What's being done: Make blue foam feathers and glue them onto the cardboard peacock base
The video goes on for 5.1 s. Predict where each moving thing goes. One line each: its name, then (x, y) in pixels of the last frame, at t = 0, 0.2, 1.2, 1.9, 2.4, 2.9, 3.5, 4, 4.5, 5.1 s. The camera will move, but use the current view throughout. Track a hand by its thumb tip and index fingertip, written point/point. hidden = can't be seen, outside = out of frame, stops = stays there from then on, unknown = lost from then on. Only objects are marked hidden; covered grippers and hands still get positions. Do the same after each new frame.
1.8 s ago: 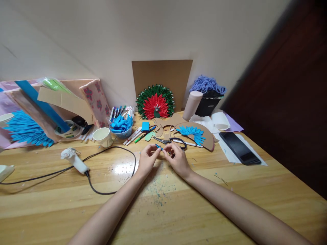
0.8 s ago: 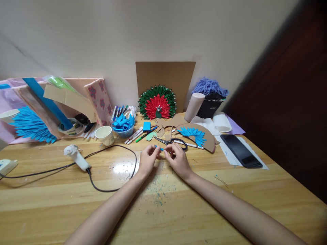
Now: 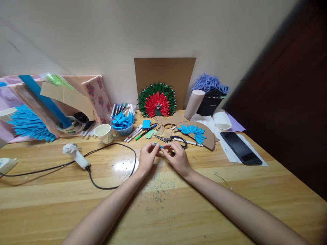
left hand: (160, 145)/(160, 150) (160, 145)/(159, 150) (159, 145)/(160, 150) (160, 146)/(159, 149) (156, 144)/(156, 145) (157, 147)/(160, 147) (156, 147)/(158, 147) (154, 145)/(154, 143) (156, 146)/(156, 149) (156, 146)/(156, 148)

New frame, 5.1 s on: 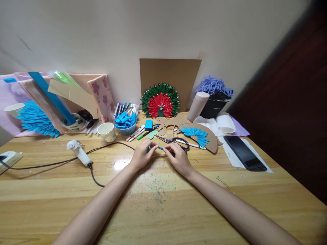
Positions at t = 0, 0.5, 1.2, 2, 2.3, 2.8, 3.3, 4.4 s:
blue foam feather: (160, 148) (161, 147) (104, 161) (68, 159) (77, 159) stops
white hot glue gun: (80, 153) (80, 153) (80, 153) (80, 153) (93, 158) (97, 158) stops
left hand: (158, 147)/(158, 148) (159, 147)/(158, 149) (90, 162)/(92, 161) (62, 160)/(66, 162) (71, 160)/(73, 162) stops
right hand: (165, 149)/(164, 151) (166, 149)/(164, 151) (161, 155)/(162, 158) (79, 160)/(81, 158) (89, 170)/(91, 168) (93, 169)/(96, 170) (94, 169)/(96, 170) (94, 169)/(96, 173)

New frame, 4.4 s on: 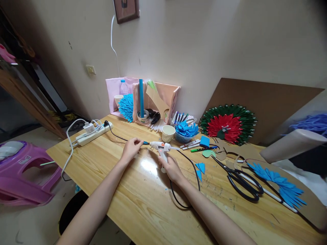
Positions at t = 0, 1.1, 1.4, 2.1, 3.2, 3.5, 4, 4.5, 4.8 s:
blue foam feather: (146, 143) (142, 134) (168, 146) (249, 183) (270, 217) (267, 219) (263, 222) (273, 209) (272, 208)
white hot glue gun: (162, 148) (149, 140) stops
cardboard peacock base with blue feathers: (284, 185) (284, 185) (284, 185) (271, 175) (258, 216) (257, 214) (257, 214) (235, 199) (240, 204)
left hand: (144, 141)/(143, 144) (139, 134)/(139, 135) (164, 147)/(162, 146) (248, 181)/(238, 175) (270, 204)/(268, 207) (268, 209)/(261, 210) (269, 215)/(264, 216) (221, 168)/(216, 168) (228, 175)/(220, 176)
right hand: (160, 156)/(157, 160) (147, 146)/(148, 145) (195, 165)/(192, 158) (304, 190)/(318, 203) (269, 206)/(254, 202) (279, 219)/(264, 215) (269, 223)/(261, 220) (278, 203)/(274, 203) (275, 202)/(273, 204)

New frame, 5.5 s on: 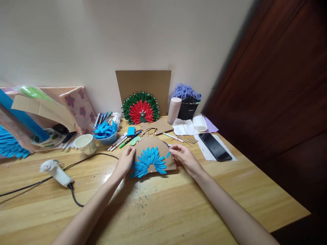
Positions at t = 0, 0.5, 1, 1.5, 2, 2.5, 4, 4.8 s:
blue foam feather: (169, 154) (169, 151) (170, 149) (167, 152) (167, 154) (166, 156) (165, 159) (164, 160)
cardboard peacock base with blue feathers: (152, 157) (150, 149) (154, 153) (157, 156) (157, 158) (157, 159) (158, 162) (157, 163)
left hand: (137, 148)/(136, 151) (132, 147)/(134, 148) (137, 148)/(139, 149) (141, 150)/(143, 150) (141, 150)/(143, 151) (142, 150)/(143, 151) (142, 153)/(144, 155) (142, 154)/(144, 157)
right hand: (170, 150)/(170, 150) (171, 148)/(172, 149) (172, 146)/(174, 147) (169, 148)/(171, 149) (169, 151)/(170, 152) (168, 153)/(169, 154) (166, 155)/(170, 158) (166, 158)/(168, 160)

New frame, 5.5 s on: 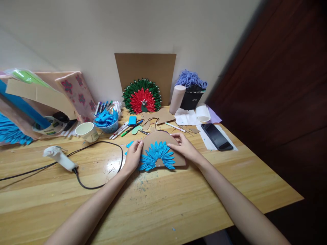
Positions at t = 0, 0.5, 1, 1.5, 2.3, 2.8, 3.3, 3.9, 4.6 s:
cardboard peacock base with blue feathers: (159, 151) (159, 151) (159, 151) (159, 151) (158, 151) (160, 151) (166, 143) (175, 133) (175, 133)
blue foam triangle: (129, 144) (129, 144) (129, 144) (129, 144) (129, 144) (129, 144) (130, 146) (132, 142) (160, 155)
left hand: (144, 142)/(145, 145) (143, 142)/(145, 145) (143, 142)/(145, 145) (143, 142)/(144, 146) (143, 142)/(145, 145) (143, 142)/(145, 144) (130, 146)/(128, 145) (135, 140)/(135, 140) (161, 152)/(162, 156)
right hand: (168, 144)/(171, 136) (169, 141)/(164, 139) stops

